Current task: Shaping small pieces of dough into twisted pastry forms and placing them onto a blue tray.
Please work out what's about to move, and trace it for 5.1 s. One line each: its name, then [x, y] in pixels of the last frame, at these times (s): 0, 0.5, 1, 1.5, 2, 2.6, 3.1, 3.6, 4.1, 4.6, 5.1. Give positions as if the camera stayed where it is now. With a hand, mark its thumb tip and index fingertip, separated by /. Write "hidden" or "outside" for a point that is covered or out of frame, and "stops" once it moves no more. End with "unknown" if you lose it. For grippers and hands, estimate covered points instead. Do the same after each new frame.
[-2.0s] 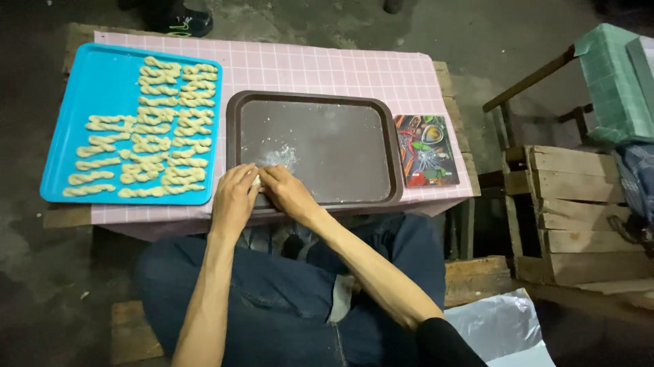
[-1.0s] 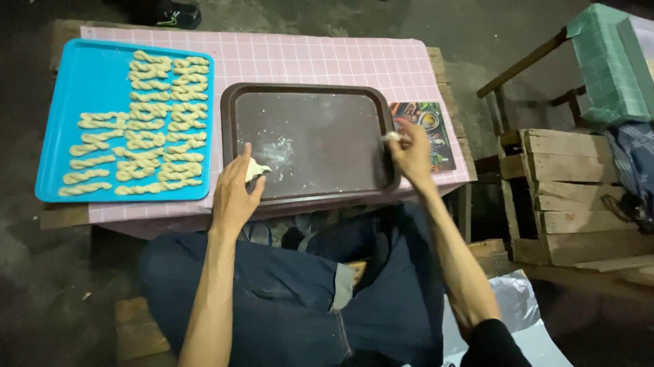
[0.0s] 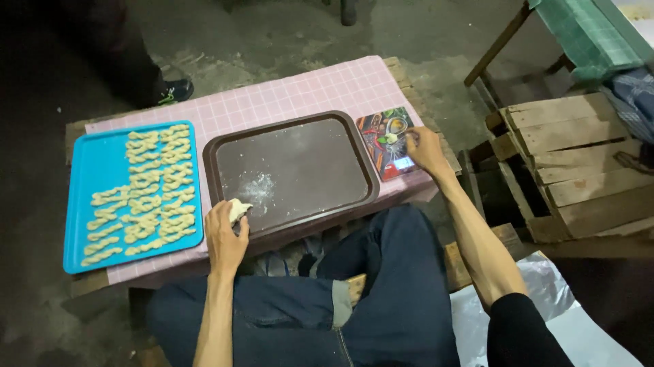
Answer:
small piece of dough: [391, 138] [392, 139] [390, 139] [390, 139] [390, 139] [390, 138] [333, 187] [318, 190] [304, 193] [291, 196] [289, 191]
left hand: [245, 218]/[232, 205] [244, 220]/[234, 208] [242, 217]/[235, 208] [241, 218]/[239, 211] [243, 217]/[225, 201] [240, 215]/[226, 206] [263, 198]/[279, 194] [269, 213]/[283, 189] [246, 206]/[265, 180] [266, 196]/[267, 190] [278, 204]/[262, 188]
right hand: [406, 137]/[405, 130] [390, 146]/[392, 130] [310, 190]/[309, 183] [253, 210]/[254, 209] [383, 141]/[389, 134] [386, 142]/[393, 139] [341, 188]/[338, 184] [289, 199]/[290, 185] [269, 247]/[268, 221] [300, 206]/[290, 192] [278, 195]/[286, 170]

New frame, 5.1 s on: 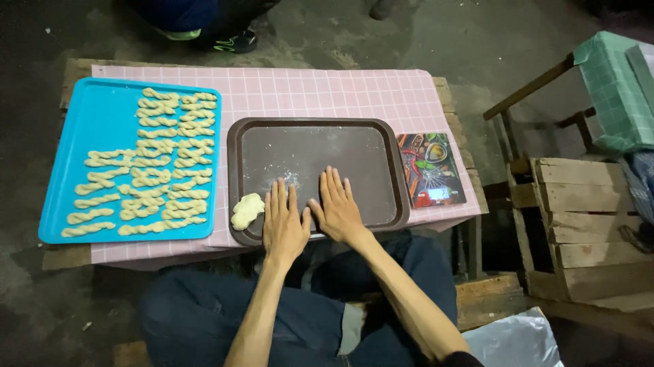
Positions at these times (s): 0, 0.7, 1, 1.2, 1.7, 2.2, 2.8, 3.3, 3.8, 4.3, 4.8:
small piece of dough: [323, 199] [322, 192] [336, 211] [324, 193] [331, 202] [338, 211] [338, 212] [338, 213] [338, 212] [337, 210] [341, 174]
right hand: [309, 200]/[321, 174] [307, 198]/[323, 170] [319, 237]/[331, 209] [309, 202]/[324, 174] [303, 175]/[318, 148] [320, 233]/[331, 205] [302, 164]/[320, 137] [318, 240]/[330, 210] [300, 141]/[318, 114] [322, 239]/[321, 211] [296, 161]/[306, 136]

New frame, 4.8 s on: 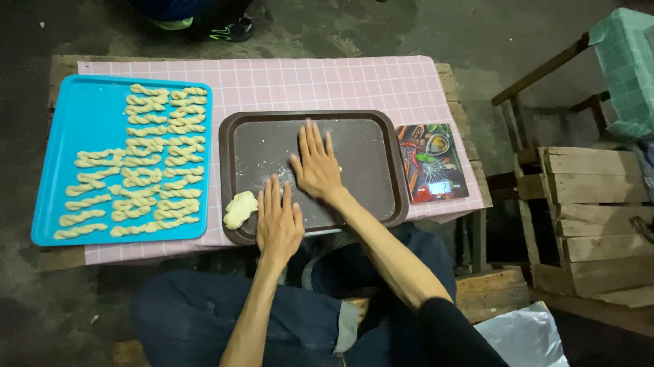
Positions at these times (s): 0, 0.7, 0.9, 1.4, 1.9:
small piece of dough: [336, 169] [331, 212] [327, 211] [327, 161] [329, 208]
right hand: [290, 157]/[300, 130] [314, 249]/[314, 217] [314, 253]/[315, 223] [282, 160]/[290, 133] [315, 242]/[319, 210]

